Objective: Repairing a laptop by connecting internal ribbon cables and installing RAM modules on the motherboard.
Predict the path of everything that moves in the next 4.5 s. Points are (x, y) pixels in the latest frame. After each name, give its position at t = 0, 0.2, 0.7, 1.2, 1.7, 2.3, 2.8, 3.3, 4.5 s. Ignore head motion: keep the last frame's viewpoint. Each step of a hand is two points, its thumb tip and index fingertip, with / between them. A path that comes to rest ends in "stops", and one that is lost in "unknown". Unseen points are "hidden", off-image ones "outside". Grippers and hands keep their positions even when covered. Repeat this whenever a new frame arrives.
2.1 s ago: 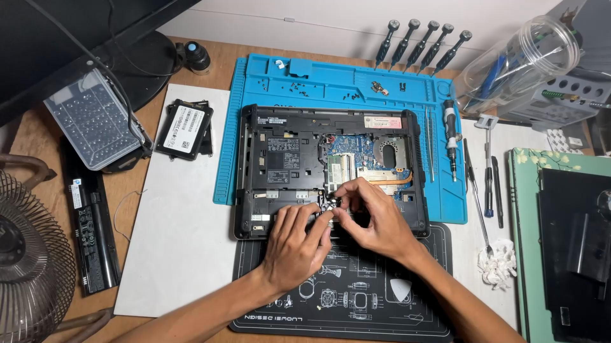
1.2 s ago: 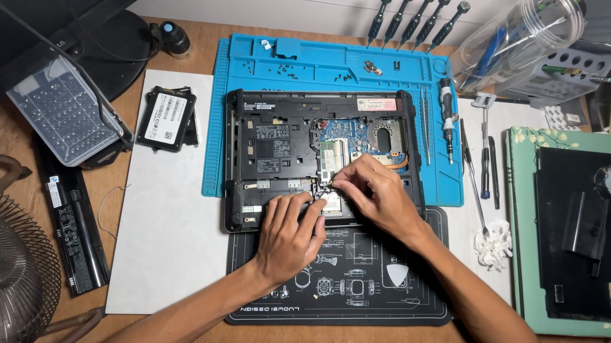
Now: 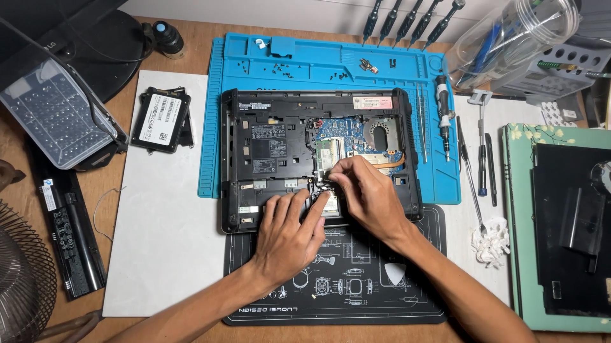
left hand: (319, 218)/(325, 194) (321, 219)/(322, 197) (315, 212)/(313, 210) (314, 210)/(313, 208) (319, 212)/(313, 188) (322, 217)/(323, 194) (320, 217)/(325, 198) (320, 216)/(324, 198) (317, 215)/(318, 199)
right hand: (335, 176)/(335, 174) (333, 182)/(335, 184) (341, 195)/(326, 187) (323, 198)/(319, 188) (326, 196)/(337, 188) (332, 193)/(338, 189) (334, 192)/(334, 188) (330, 193)/(331, 188) (332, 178)/(329, 172)

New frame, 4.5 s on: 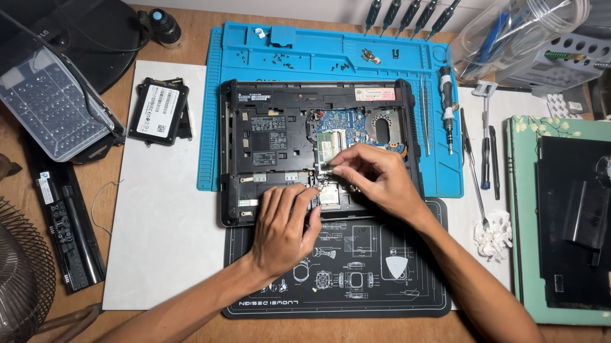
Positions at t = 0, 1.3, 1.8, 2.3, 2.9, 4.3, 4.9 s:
left hand: (318, 208)/(319, 191) (298, 202)/(301, 208) (293, 197)/(298, 207) (293, 202)/(297, 201) (295, 201)/(298, 202) (316, 210)/(303, 191) (314, 209)/(305, 192)
right hand: (333, 170)/(330, 164) (332, 174)/(327, 171) (326, 183)/(324, 174) (321, 188)/(318, 177) (317, 187)/(315, 178) (332, 192)/(334, 179) (329, 177)/(336, 173)

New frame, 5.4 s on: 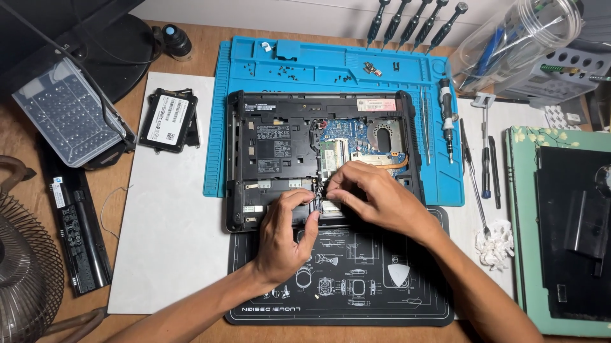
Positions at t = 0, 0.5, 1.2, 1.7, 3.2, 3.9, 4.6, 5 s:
thin black antenna wire: (317, 188) (316, 188) (316, 185) (325, 185) (316, 164) (304, 141) (303, 136) (312, 145)
thin gray antenna wire: (324, 191) (323, 182) (328, 191) hidden (322, 177) stops
left hand: (316, 214)/(309, 197) (313, 213)/(309, 197) (307, 190)/(307, 184) (316, 181)/(328, 187) (309, 164)/(309, 167) (284, 143)/(288, 147) (284, 133)/(284, 138) (300, 144)/(291, 140)
right hand: (329, 195)/(332, 193) (322, 187)/(326, 190) (339, 201)/(340, 190) (330, 207)/(329, 206) (327, 182)/(327, 178) stops

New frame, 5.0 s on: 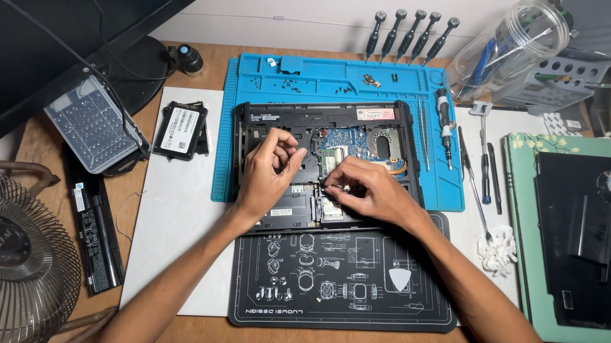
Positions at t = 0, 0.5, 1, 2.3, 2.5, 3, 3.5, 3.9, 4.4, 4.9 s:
thin black antenna wire: (313, 152) (322, 169) (325, 175) (305, 148) (301, 142) (301, 150) (303, 153) stops
thin gray antenna wire: (323, 184) (324, 188) (327, 193) (328, 189) (327, 189) (324, 187) (319, 178) (310, 174) (323, 157) (323, 159)
left hand: (302, 151)/(293, 148) (318, 177)/(321, 170) (303, 193)/(324, 189) (287, 150)/(285, 151) (274, 143)/(274, 144) (279, 142)/(278, 142) (287, 145)/(285, 147) (290, 147)/(287, 149) (290, 148)/(288, 148) (291, 149)/(287, 153)
right hand: (329, 191)/(329, 184) (330, 195)/(331, 187) (331, 198)/(335, 191) (334, 196)/(337, 190) (334, 196)/(337, 190) (328, 194)/(331, 192) (325, 184)/(324, 183) (314, 186)/(309, 184) (347, 162)/(343, 161) (332, 169)/(334, 157)

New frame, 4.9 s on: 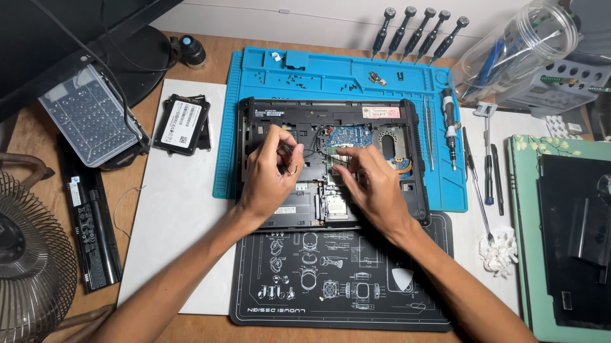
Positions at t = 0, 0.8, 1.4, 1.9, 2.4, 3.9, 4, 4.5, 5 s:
thin gray antenna wire: (329, 157) (315, 158) (316, 137) (314, 145) (316, 143) (319, 139) (318, 139) (320, 137) (327, 131)
left hand: (298, 146)/(294, 150) (298, 147)/(293, 149) (284, 138)/(283, 141) (286, 138)/(285, 144) (287, 139)/(285, 143) (292, 141)/(289, 144) stops
right hand: (338, 168)/(341, 155) (318, 167)/(314, 160) (333, 138)/(332, 143) (315, 151)/(322, 141) (324, 147)/(325, 146) (323, 139)/(327, 139) (323, 138)/(327, 139) (328, 137)/(328, 135) (335, 133)/(334, 128)

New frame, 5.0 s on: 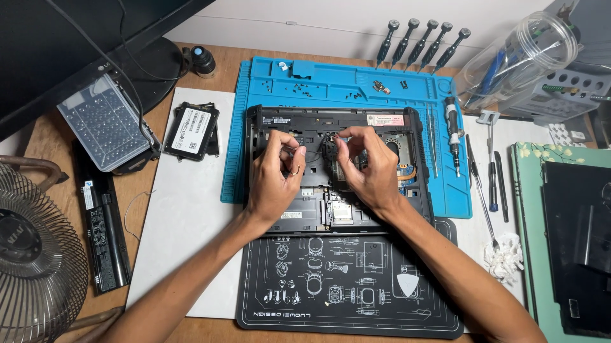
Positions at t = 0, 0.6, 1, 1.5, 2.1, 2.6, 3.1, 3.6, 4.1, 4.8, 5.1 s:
thin black antenna wire: (313, 156) (308, 150) (312, 154) (324, 150) stops
thin gray antenna wire: (333, 138) (357, 163) (336, 133) (331, 141) (330, 142) (328, 142) (329, 140) (328, 139) (350, 176) stops
left hand: (299, 149)/(296, 150) (288, 144)/(290, 146) (295, 146)/(295, 146) (324, 167)/(325, 157) (330, 178)/(330, 158) stops
right hand: (341, 140)/(340, 135) (386, 133)/(392, 120) (345, 132)/(343, 130) (337, 140)/(339, 143) (334, 140)/(337, 144) (332, 139)/(336, 143) (331, 137)/(336, 142) (333, 133)/(339, 137) (378, 116)/(381, 124) (373, 129)/(374, 112) (373, 138)/(372, 126)

